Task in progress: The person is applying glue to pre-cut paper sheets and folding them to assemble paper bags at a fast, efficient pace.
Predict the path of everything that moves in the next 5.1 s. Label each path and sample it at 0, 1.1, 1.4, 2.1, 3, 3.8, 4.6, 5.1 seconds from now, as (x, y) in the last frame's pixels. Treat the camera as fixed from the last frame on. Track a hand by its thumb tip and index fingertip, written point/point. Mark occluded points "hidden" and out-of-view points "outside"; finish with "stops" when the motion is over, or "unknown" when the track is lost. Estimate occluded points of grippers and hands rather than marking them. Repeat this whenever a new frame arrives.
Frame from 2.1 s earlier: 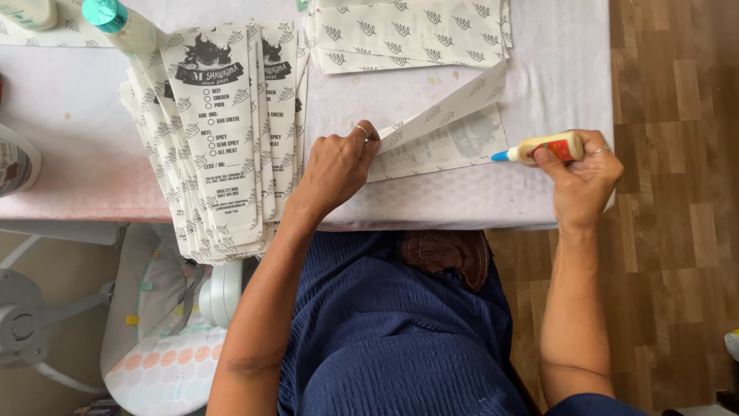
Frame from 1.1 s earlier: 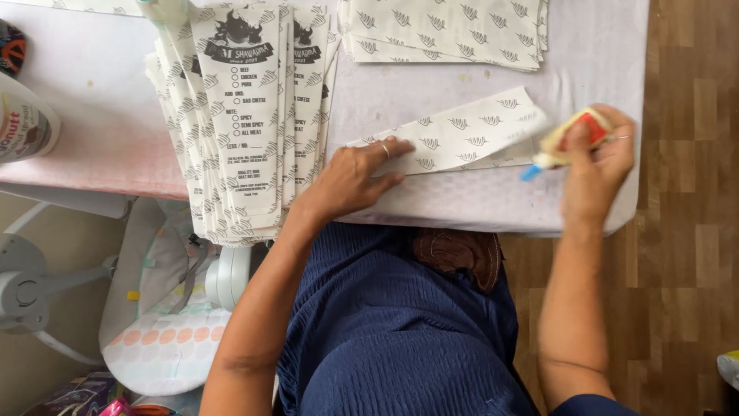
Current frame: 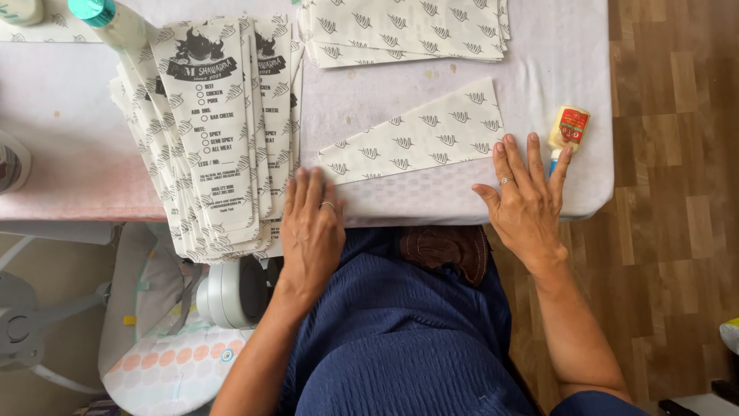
small glue bottle with blue tip: (567, 133) (567, 133) (567, 133) (569, 136) (543, 138) (451, 149) (566, 139) (572, 134)
printed paper shawarma bag: (416, 139) (213, 132) stops
printed paper shawarma bag: (410, 29) (410, 29) (411, 32) (437, 125) (443, 121) (440, 118) (433, 124) (426, 125)
left hand: (343, 199)/(330, 184) (181, 145)/(177, 124) (324, 127)/(327, 112) (397, 164)/(397, 145) (383, 130)/(375, 137) (380, 127)/(377, 130) (393, 181)/(405, 159) (388, 189)/(401, 160)
right hand: (468, 185)/(497, 146) (482, 105)/(468, 102) (458, 63)/(441, 50) (547, 142)/(577, 117) (528, 135)/(556, 134) (441, 149)/(461, 138) (567, 128)/(586, 99) (474, 178)/(505, 125)

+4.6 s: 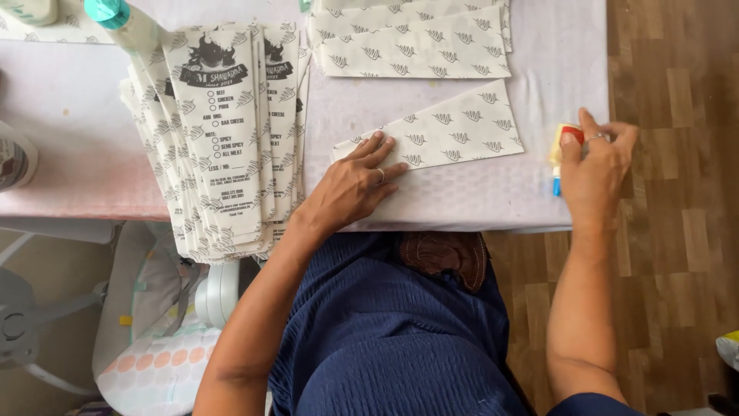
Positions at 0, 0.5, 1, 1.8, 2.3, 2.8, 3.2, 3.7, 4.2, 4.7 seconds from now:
small glue bottle with blue tip: (566, 150) (572, 145) (572, 145) (572, 145) (569, 148) (444, 153) (578, 150) (490, 152) (388, 154) (576, 144)
printed paper shawarma bag: (436, 132) (429, 133) (430, 136) (235, 128) (232, 136) stops
printed paper shawarma bag: (416, 50) (416, 50) (416, 50) (416, 50) (428, 134) (432, 133) (438, 130) (437, 131) (439, 129) (429, 136)
left hand: (396, 187)/(409, 165) (391, 194)/(404, 166) (424, 214)/(413, 152) (201, 149)/(181, 131) (384, 167)/(389, 156) (376, 143)/(372, 145) (378, 137)/(370, 142) (374, 135)/(370, 139) (372, 129)/(371, 132) (392, 170)/(402, 147)
right hand: (567, 139)/(586, 112) (475, 185)/(506, 134) (489, 100)/(500, 81) (502, 148)/(501, 135) (566, 137)/(581, 135) (434, 154)/(453, 143) (576, 140)/(600, 148) (481, 149)/(505, 142) (391, 151)/(407, 141) (533, 147)/(542, 134)

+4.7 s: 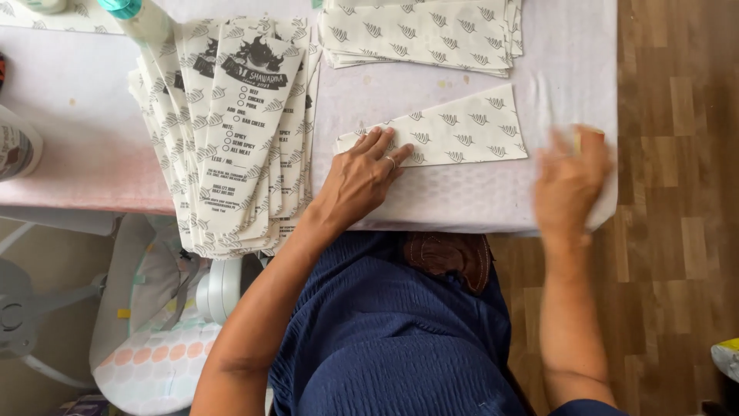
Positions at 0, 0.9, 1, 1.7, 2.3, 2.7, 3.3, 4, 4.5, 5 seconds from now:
small glue bottle with blue tip: (587, 143) (589, 154) (589, 154) (589, 154) (589, 154) (589, 154) (600, 153) (512, 154) (567, 157) (413, 161)
printed paper shawarma bag: (439, 133) (432, 133) (431, 133) (426, 132) (410, 194) (242, 131) stops
printed paper shawarma bag: (420, 36) (420, 36) (420, 36) (420, 36) (425, 32) (431, 140) (439, 137) (451, 130) (453, 130) (446, 126)
left hand: (401, 166)/(411, 143) (412, 187)/(415, 150) (413, 181)/(412, 149) (399, 178)/(322, 134) (386, 210)/(410, 185) (204, 137)/(182, 100) (401, 167)/(401, 157) (389, 141)/(386, 142) (391, 139)/(387, 140) (386, 131)/(383, 132)
right hand: (542, 146)/(552, 133) (427, 174)/(430, 119) (466, 132)/(476, 87) (489, 114)/(516, 63) (484, 64)/(465, 55) (497, 163)/(488, 145) (591, 151)/(609, 150) (502, 157)/(521, 148) (567, 154)/(587, 153) (414, 163)/(427, 158)

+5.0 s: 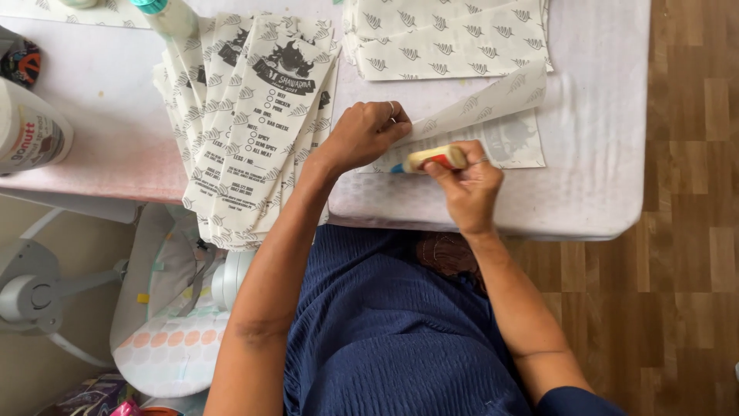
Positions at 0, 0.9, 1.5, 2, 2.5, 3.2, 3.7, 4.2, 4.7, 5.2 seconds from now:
small glue bottle with blue tip: (433, 159) (623, 158) stops
printed paper shawarma bag: (468, 125) (455, 135) (457, 135) (449, 139) (446, 138) (451, 140) (460, 138) (461, 136) (440, 199) (259, 114)
printed paper shawarma bag: (455, 46) (455, 46) (455, 46) (455, 46) (455, 46) (455, 46) (455, 46) (455, 46) (457, 47) (460, 139)
left hand: (405, 128)/(403, 129) (422, 167)/(422, 166) (425, 168)/(428, 164) (425, 185)/(433, 167) (427, 160)/(405, 172) (340, 186)/(349, 133) (411, 162)/(412, 125) (406, 166)/(427, 136) (425, 210)/(436, 181) (233, 115)/(225, 68)
right hand: (432, 162)/(446, 157) (532, 160)/(527, 161) (529, 161)/(518, 160) (473, 159)/(472, 135) (502, 166)/(508, 97) (503, 161)/(512, 92) (503, 149)/(546, 87) (522, 210)/(568, 154) (509, 73)/(512, 32) (497, 166)/(491, 146)

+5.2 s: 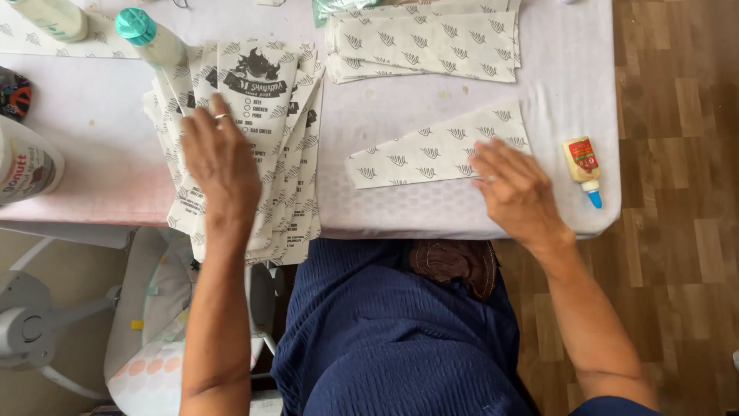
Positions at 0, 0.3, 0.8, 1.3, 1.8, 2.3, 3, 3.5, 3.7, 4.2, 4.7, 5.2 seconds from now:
small glue bottle with blue tip: (583, 164) (581, 157) (546, 164) (574, 162) (568, 161) (406, 175) (564, 155) (585, 161) (585, 161) (585, 161) (585, 161) (591, 165)
printed paper shawarma bag: (441, 151) (449, 148) (452, 147) (459, 146) (456, 145) (458, 139) (447, 147) (445, 150) (434, 148) (424, 196) (255, 143) (262, 144)
printed paper shawarma bag: (425, 46) (425, 46) (425, 46) (425, 46) (425, 46) (425, 46) (425, 46) (425, 46) (425, 46) (431, 43) (444, 152) (452, 154)
left hand: (221, 141)/(212, 97) (412, 186)/(410, 166) (402, 160)/(398, 161) (400, 154)/(394, 156) (397, 152)/(391, 156) (394, 147)/(392, 146) (420, 209)/(426, 176) (400, 214)/(395, 169) (389, 219)/(343, 179) (412, 229)/(441, 209) (217, 158)/(210, 124) (406, 184)/(405, 173)
right hand: (478, 175)/(470, 157) (566, 169)/(600, 141) (533, 169)/(562, 156) (561, 160)/(588, 161) (558, 158)/(583, 159) (400, 179)/(418, 171) (541, 155)/(536, 139) (505, 197)/(537, 156) (518, 176)/(535, 156) (471, 83)/(461, 54) (483, 187)/(476, 163) (573, 168)/(590, 161)

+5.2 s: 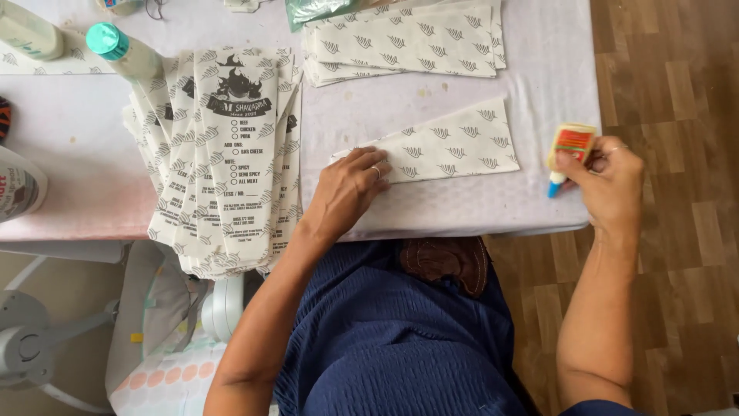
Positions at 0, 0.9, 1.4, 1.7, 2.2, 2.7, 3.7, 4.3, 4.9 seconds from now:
small glue bottle with blue tip: (570, 153) (534, 161) (562, 154) (494, 161) (374, 172) (577, 138) (564, 151) stops
printed paper shawarma bag: (432, 148) (439, 141) (440, 143) (436, 141) (440, 133) (430, 142) (425, 147) stops
left hand: (388, 181)/(387, 170) (373, 154)/(368, 153) (374, 154)/(369, 155) (371, 156)/(368, 156) (367, 150)/(364, 153) (385, 182)/(388, 177) (367, 185)/(368, 185) (366, 183)/(367, 185) (359, 193)/(391, 183)
right hand: (556, 156)/(573, 148) (519, 159)/(542, 157) (549, 147)/(574, 153) (482, 157)/(503, 152) (364, 178)/(378, 166) (555, 132)/(552, 124) (488, 163)/(484, 167) (488, 163)/(485, 169) (474, 164)/(472, 169)

